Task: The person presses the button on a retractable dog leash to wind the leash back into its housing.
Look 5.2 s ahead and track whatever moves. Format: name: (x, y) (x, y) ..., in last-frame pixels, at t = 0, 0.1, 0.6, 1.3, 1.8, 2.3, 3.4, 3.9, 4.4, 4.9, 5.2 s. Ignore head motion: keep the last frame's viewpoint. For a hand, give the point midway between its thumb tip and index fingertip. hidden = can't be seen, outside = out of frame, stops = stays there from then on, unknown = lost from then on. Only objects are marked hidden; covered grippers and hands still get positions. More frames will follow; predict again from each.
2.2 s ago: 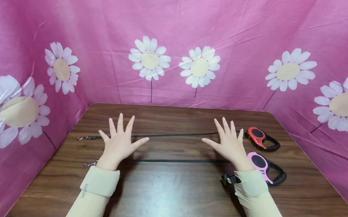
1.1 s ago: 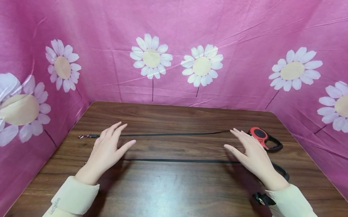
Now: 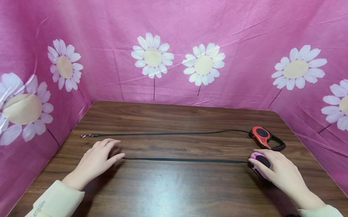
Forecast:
left hand: (124, 149) (123, 150) (120, 154) (116, 159) (112, 162) (111, 159) (110, 160) (109, 159) (110, 156) (116, 155) (117, 153)
right hand: (257, 158) (259, 160) (266, 169) (274, 181) (274, 187) (276, 185) (278, 183) (279, 185) (282, 183) (275, 181) (274, 178)

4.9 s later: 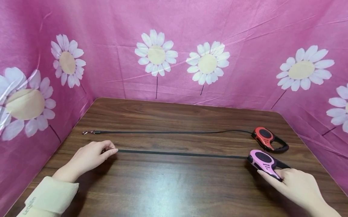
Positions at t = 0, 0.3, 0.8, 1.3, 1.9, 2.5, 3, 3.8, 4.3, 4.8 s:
pink retractable dog leash: (266, 163) (265, 161) (264, 160) (261, 158) (258, 157) (252, 154) (250, 154) (247, 153) (247, 151) (244, 150)
left hand: (118, 153) (119, 151) (119, 147) (122, 147) (125, 147) (126, 146) (126, 145) (133, 145) (137, 144) (142, 144)
right hand: (279, 183) (277, 180) (277, 179) (274, 178) (269, 176) (264, 173) (262, 172) (259, 172) (258, 170) (256, 168)

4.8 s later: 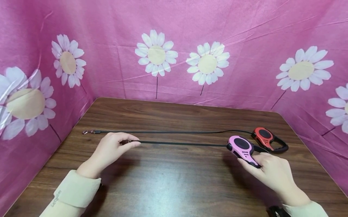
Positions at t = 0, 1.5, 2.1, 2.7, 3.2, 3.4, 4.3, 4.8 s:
pink retractable dog leash: (244, 149) (240, 144) (234, 144) (231, 143) (227, 143) (225, 143) (220, 142) (217, 142)
left hand: (142, 143) (148, 141) (151, 141) (154, 140) (156, 141) (157, 141) (164, 142) (167, 139)
right hand: (255, 168) (249, 163) (244, 161) (240, 161) (237, 161) (235, 161) (230, 160) (228, 160)

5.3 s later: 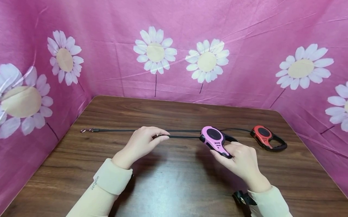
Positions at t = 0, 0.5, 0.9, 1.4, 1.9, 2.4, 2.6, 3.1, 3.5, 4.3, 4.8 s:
pink retractable dog leash: (216, 140) (214, 140) (212, 139) (210, 140) (208, 141) (208, 141) (208, 141) (211, 139) (214, 139) (208, 146) (204, 152)
left hand: (172, 138) (178, 138) (183, 138) (189, 139) (194, 140) (195, 140) (195, 140) (190, 140) (186, 138) (180, 147) (176, 155)
right hand: (226, 158) (224, 158) (221, 157) (219, 158) (219, 159) (218, 159) (219, 159) (221, 158) (224, 157) (219, 160) (215, 164)

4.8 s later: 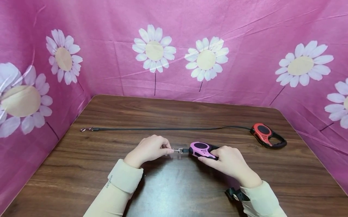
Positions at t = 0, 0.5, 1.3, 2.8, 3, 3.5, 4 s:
pink retractable dog leash: (204, 150) (201, 153) (199, 156) stops
left hand: (175, 154) (172, 154) (170, 157) (150, 124) (141, 120) (126, 118) (117, 123)
right hand: (215, 162) (209, 170) (207, 175) (241, 136) (251, 131) (266, 125) (272, 132)

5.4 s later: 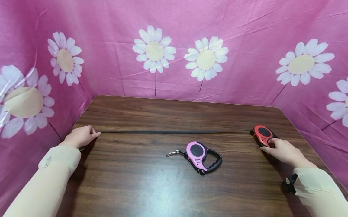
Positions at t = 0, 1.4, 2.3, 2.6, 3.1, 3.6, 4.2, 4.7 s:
red retractable dog leash: (265, 136) (263, 135) (261, 133) (261, 132) (257, 132) (255, 132) (249, 133) (249, 132)
left hand: (97, 137) (99, 128) (107, 125) (108, 126) (111, 126) (111, 127) (117, 130) (118, 128)
right hand: (271, 149) (271, 149) (271, 147) (271, 146) (268, 146) (266, 146) (262, 147) (262, 145)

